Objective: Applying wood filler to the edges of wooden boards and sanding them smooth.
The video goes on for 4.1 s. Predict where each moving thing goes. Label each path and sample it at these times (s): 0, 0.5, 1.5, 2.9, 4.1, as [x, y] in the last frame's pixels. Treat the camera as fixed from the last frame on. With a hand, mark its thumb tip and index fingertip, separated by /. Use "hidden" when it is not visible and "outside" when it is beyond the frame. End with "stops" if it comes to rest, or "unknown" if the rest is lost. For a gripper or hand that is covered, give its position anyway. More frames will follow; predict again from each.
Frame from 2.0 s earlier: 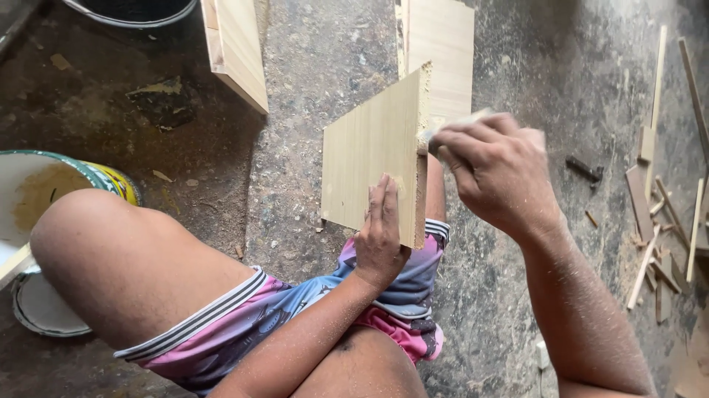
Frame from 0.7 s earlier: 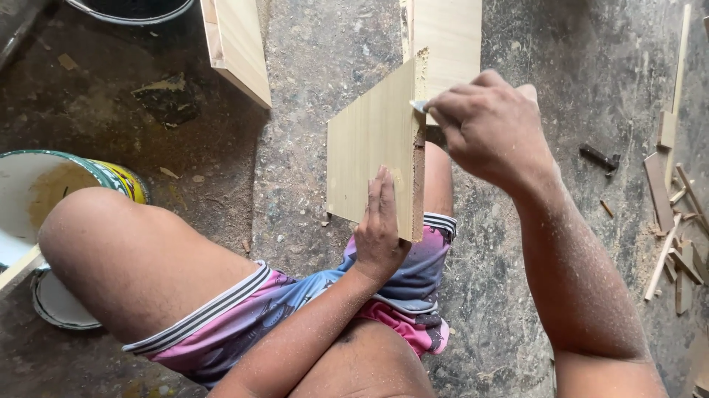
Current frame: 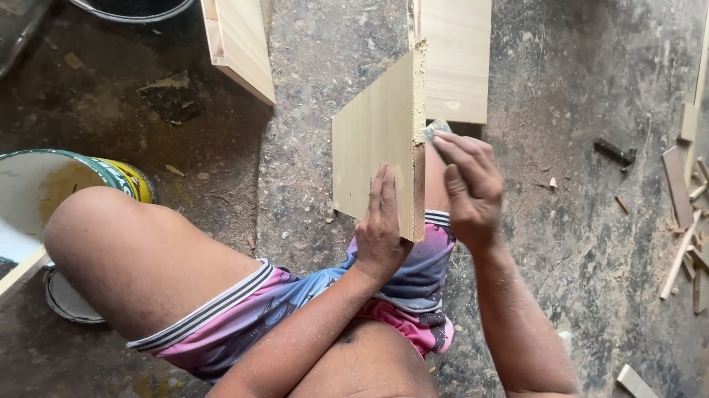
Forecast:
dark flat putty scraper: [439, 133] [445, 142] [458, 130] [474, 125] [465, 185]
left hand: [408, 214]/[390, 171] [404, 216]/[392, 168] [404, 217]/[392, 172] [406, 212]/[389, 169] [422, 214]/[384, 175]
right hand: [451, 163]/[435, 139] [431, 176]/[424, 151] [443, 153]/[437, 145] [443, 163]/[426, 151] [477, 215]/[459, 194]

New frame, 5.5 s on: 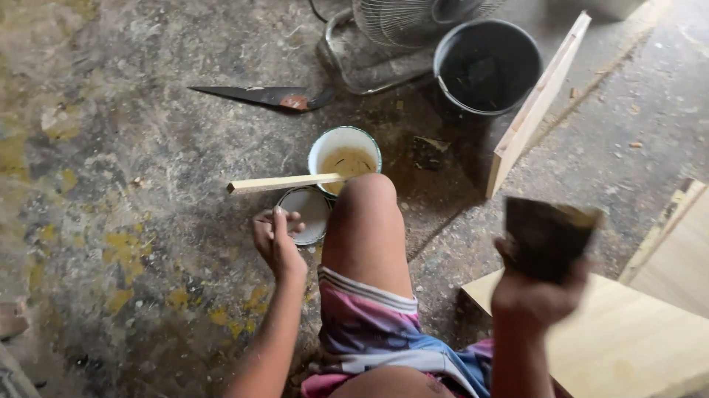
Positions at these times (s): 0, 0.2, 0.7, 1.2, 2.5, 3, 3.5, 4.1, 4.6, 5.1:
dark flat putty scraper: [548, 238] [455, 158] [400, 123] stops
long wooden stirring stick: [286, 182] [286, 182] [318, 172] [316, 136] [340, 173] [324, 146] [310, 143] [309, 174] [314, 189] [297, 206]
left hand: [279, 211]/[285, 218] [300, 179]/[277, 183] [332, 154]/[338, 149] [331, 134]/[332, 143] [351, 146]/[352, 165] [336, 126]/[342, 144] [311, 126]/[324, 143] [310, 151]/[324, 162] [305, 167]/[323, 180] [273, 196]/[295, 211]
right hand: [587, 252]/[574, 215] [480, 149]/[468, 151] [396, 130]/[398, 125] [401, 136]/[403, 132] [400, 136]/[401, 132] [396, 136]/[397, 134] [394, 137]/[396, 138] [399, 137]/[398, 132] stops

